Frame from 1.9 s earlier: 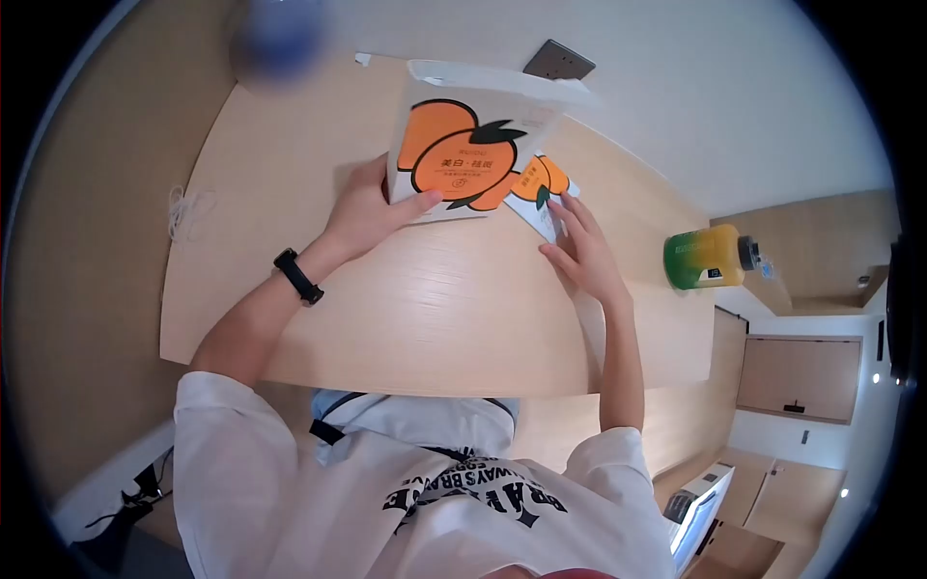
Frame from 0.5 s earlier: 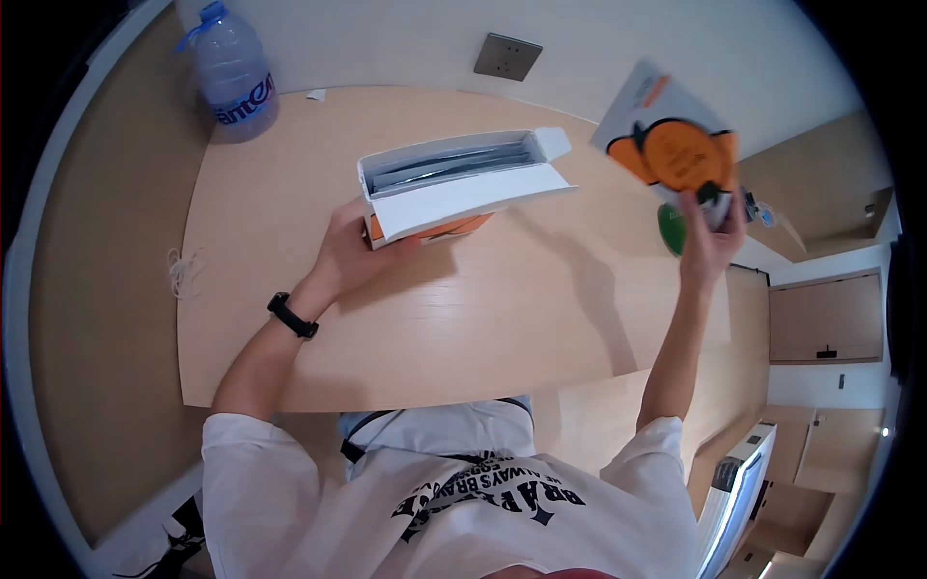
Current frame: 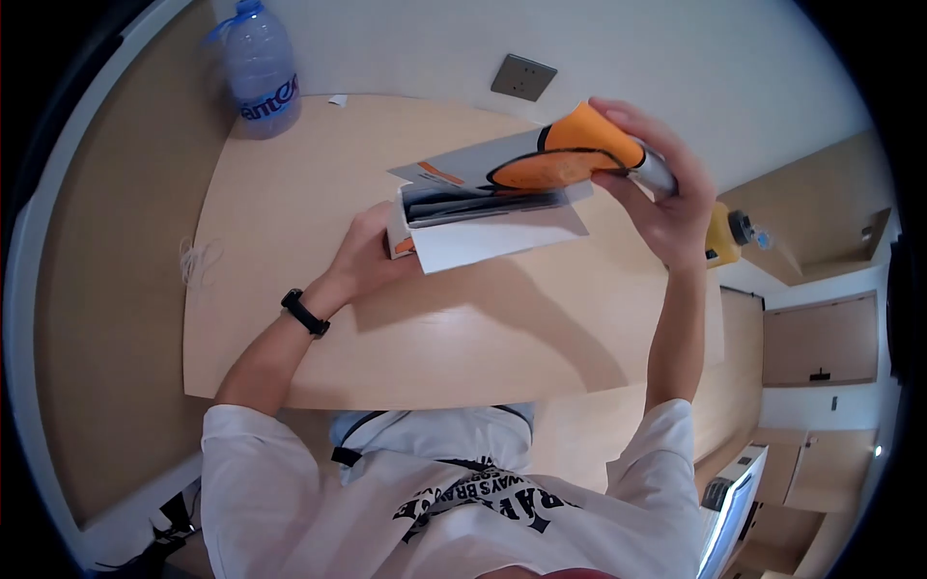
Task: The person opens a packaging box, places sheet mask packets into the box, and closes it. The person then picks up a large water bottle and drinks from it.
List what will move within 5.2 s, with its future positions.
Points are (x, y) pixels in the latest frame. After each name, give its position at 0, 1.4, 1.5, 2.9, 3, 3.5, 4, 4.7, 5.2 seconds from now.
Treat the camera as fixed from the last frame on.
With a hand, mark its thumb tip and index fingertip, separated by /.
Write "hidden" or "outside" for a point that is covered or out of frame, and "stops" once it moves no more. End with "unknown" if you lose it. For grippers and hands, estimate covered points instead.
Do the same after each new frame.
white mask box with orange print: (485, 229) (477, 238) (468, 233) (450, 157) (463, 159) (469, 170) (380, 25) (500, 319) (504, 274)
orange-print sheet mask packet: (536, 162) (451, 201) (443, 207) hidden hidden hidden (553, 181) (553, 181) (539, 139)
left hand: (428, 253)/(433, 216) (421, 251)/(423, 220) (426, 248)/(431, 213) (399, 137)/(404, 150) (417, 126)/(418, 141) (454, 91)/(446, 106) (300, 16)/(325, 20) (517, 162)/(503, 132) (499, 147)/(488, 106)
right hand: (600, 171)/(610, 115) (508, 286)/(498, 194) (503, 294)/(496, 206) (581, 224)/(574, 199) (581, 226)/(575, 202) (586, 227)/(588, 201) (592, 223)/(596, 205) (543, 344)/(521, 319) (543, 314)/(526, 285)

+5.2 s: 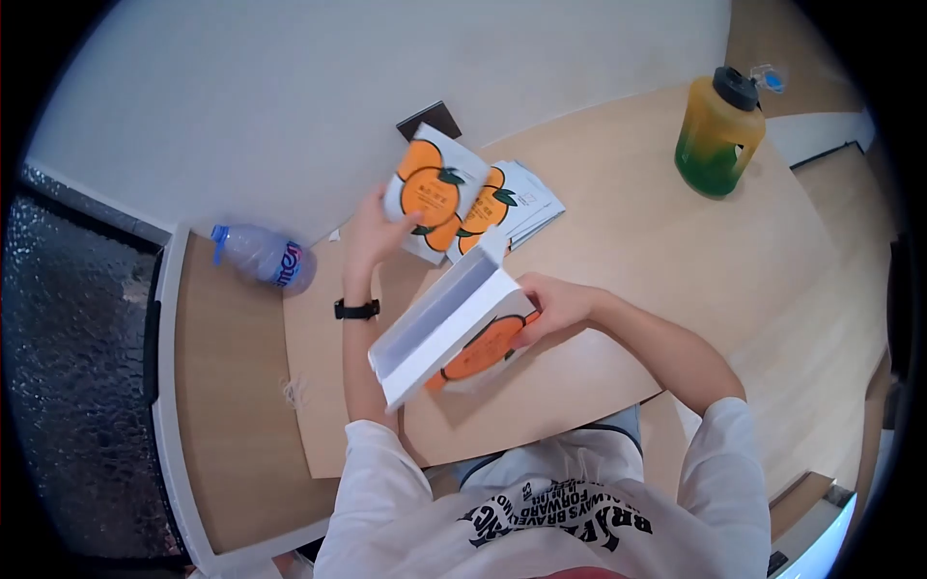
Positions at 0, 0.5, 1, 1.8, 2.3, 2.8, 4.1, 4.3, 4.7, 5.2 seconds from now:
white mask box with orange print: (461, 330) (482, 274) (505, 285) (514, 296) (517, 291) (500, 301) (505, 287) (516, 303) stops
orange-print sheet mask packet: (433, 193) (303, 194) (352, 188) (362, 200) (409, 207) (488, 288) hidden hidden hidden hidden
orange-print sheet mask packet: (500, 206) (500, 206) (500, 206) (500, 206) (500, 206) (500, 206) (393, 174) (451, 171) (448, 166) (476, 174)
left hand: (422, 217)/(398, 188) (354, 238)/(338, 196) (378, 232)/(377, 206) (395, 248)/(385, 223) (417, 265)/(409, 234) (268, 260)/(329, 213) (353, 261)/(349, 233) (374, 271)/(370, 239) (371, 267)/(356, 223) (386, 272)/(379, 234)
right hand: (520, 347)/(493, 327) (511, 304)/(493, 268) (511, 308)/(500, 276) (516, 309)/(506, 269) (506, 301)/(499, 265) (513, 308)/(493, 289) (510, 321)/(505, 294) (521, 318)/(514, 293) (515, 317)/(511, 291) (523, 314)/(517, 286)

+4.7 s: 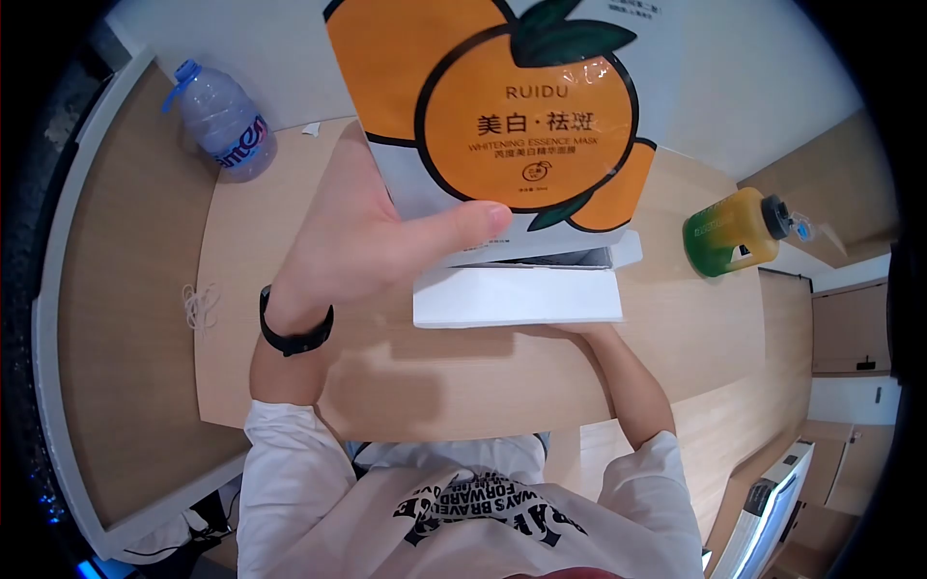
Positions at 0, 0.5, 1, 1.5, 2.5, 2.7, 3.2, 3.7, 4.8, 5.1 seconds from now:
white mask box with orange print: (519, 289) (517, 291) (513, 313) (498, 336) (502, 331) (502, 326) (503, 328) (495, 315) (504, 311) (496, 324)
orange-print sheet mask packet: (521, 123) (547, 148) (495, 289) hidden hidden hidden hidden hidden hidden hidden
orange-print sheet mask packet: hidden hidden (522, 183) (491, 197) (493, 168) (491, 182) (489, 304) hidden hidden hidden
orange-print sheet mask packet: hidden hidden hidden (552, 183) (552, 183) (552, 183) (552, 183) (472, 205) (490, 281) hidden
orange-print sheet mask packet: hidden hidden hidden hidden hidden hidden hidden (543, 185) (543, 185) (516, 192)
left hand: (499, 220)/(498, 145) (498, 231)/(504, 175) (451, 101)/(471, 92) (470, 196)/(456, 162) (467, 247)/(464, 164) (475, 262)/(472, 183) (496, 157)/(490, 141) (464, 186)/(448, 168) (464, 253)/(472, 157) (502, 164)/(487, 134)
right hand: (510, 309)/(510, 278) (515, 307)/(517, 275) (518, 323)/(500, 287) (512, 339)/(491, 302) (505, 333)/(494, 297) (505, 333)/(494, 297) (515, 341)/(505, 304) (507, 336)/(497, 298) (504, 341)/(494, 290) (510, 348)/(500, 292)

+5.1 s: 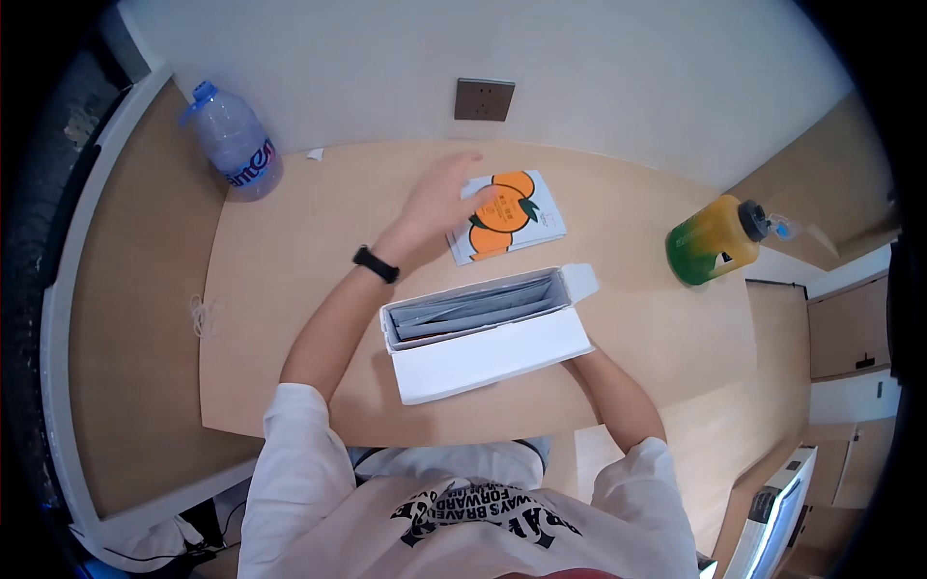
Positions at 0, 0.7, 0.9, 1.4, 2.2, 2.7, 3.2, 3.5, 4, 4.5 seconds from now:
white mask box with orange print: (487, 333) (466, 311) (469, 314) (466, 322) (457, 319) (462, 321) (469, 323) (466, 325) (469, 335) (490, 347)
orange-print sheet mask packet: (503, 211) (355, 115) (438, 165) (494, 268) hidden hidden hidden hidden hidden hidden
orange-print sheet mask packet: hidden (511, 220) (511, 220) (511, 220) (467, 229) (471, 190) (490, 247) (520, 316) hidden hidden
left hand: (489, 186)/(476, 159) (339, 162)/(319, 122) (428, 241)/(405, 180) (411, 267)/(394, 195) (434, 233)/(432, 189) (414, 254)/(397, 156) (443, 307)/(437, 244) (467, 317)/(484, 249) (484, 357)/(485, 334) (482, 413)/(483, 375)
right hand: (500, 355)/(489, 303) (498, 349)/(480, 316) (497, 347)/(481, 314) (498, 349)/(482, 316) (501, 352)/(488, 322) (499, 352)/(479, 317) (498, 351)/(480, 313) (497, 351)/(479, 317) (491, 346)/(480, 319) (488, 351)/(475, 313)

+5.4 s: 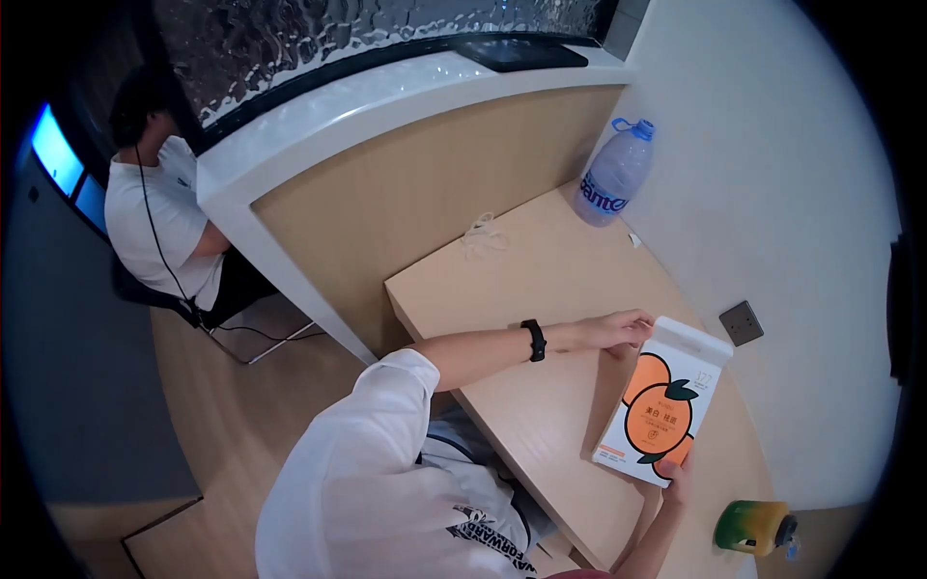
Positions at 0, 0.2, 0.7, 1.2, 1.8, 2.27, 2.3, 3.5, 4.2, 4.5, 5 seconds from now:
white mask box with orange print: (663, 405) (663, 392) (707, 383) (716, 381) (703, 393) (669, 329) (669, 323) (663, 391) (659, 407) stops
orange-print sheet mask packet: hidden hidden hidden hidden (624, 286) (624, 286) (624, 286) (808, 366) (756, 356) (752, 362) (675, 392)
left hand: (651, 328)/(653, 337) (637, 292)/(660, 334) (645, 343)/(655, 359) (641, 340)/(645, 341) (644, 316)/(639, 268) (646, 335)/(650, 301) (646, 332)/(649, 298) (630, 385)/(647, 363) (625, 388)/(646, 365) stops
right hand: (662, 462)/(672, 430) (673, 454)/(718, 391) (765, 365)/(809, 334) (782, 343)/(791, 319) (711, 433)/(709, 411) (705, 373)/(696, 363) (701, 367)/(695, 358) (782, 392)/(796, 369) (755, 388)/(769, 370) (754, 395)/(769, 382) (794, 405)/(783, 353)

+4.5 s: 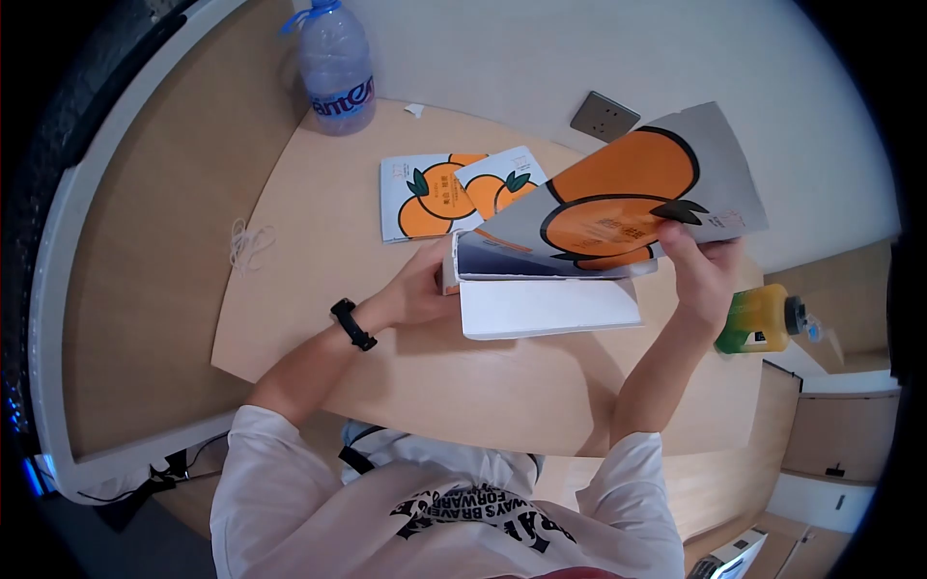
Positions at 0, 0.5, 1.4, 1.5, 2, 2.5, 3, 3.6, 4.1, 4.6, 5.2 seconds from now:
white mask box with orange print: (543, 297) (544, 292) (546, 309) (545, 304) (542, 303) (544, 303) (532, 264) (540, 302) (545, 295) (546, 292) (545, 285)
orange-print sheet mask packet: hidden hidden (446, 194) (446, 194) (446, 194) (446, 194) (446, 194) (446, 194) (446, 194) (461, 197) (671, 120)
orange-print sheet mask packet: (503, 188) (503, 188) (578, 145) (647, 119) (665, 192) (627, 185) (553, 327) (593, 223) (538, 275) hidden hidden
orange-print sheet mask packet: (616, 210) (542, 270) hidden hidden hidden hidden hidden hidden hidden hidden hidden
left hand: (481, 302)/(491, 250) (479, 307)/(494, 251) (482, 316)/(495, 268) (483, 314)/(494, 265) (480, 310)/(497, 259) (482, 302)/(495, 259) (485, 294)/(501, 255) (479, 303)/(492, 259) (484, 307)/(500, 261) (482, 312)/(497, 277) (485, 307)/(495, 270)
right hand: (658, 230)/(673, 199) (742, 256)/(674, 158) (589, 162)/(603, 144) (664, 161)/(677, 135) (704, 251)/(722, 192) (667, 240)/(697, 177) (740, 226)/(731, 174) (668, 259)/(697, 214) (688, 170)/(669, 145) (485, 200)/(470, 143) (695, 164)/(717, 147)

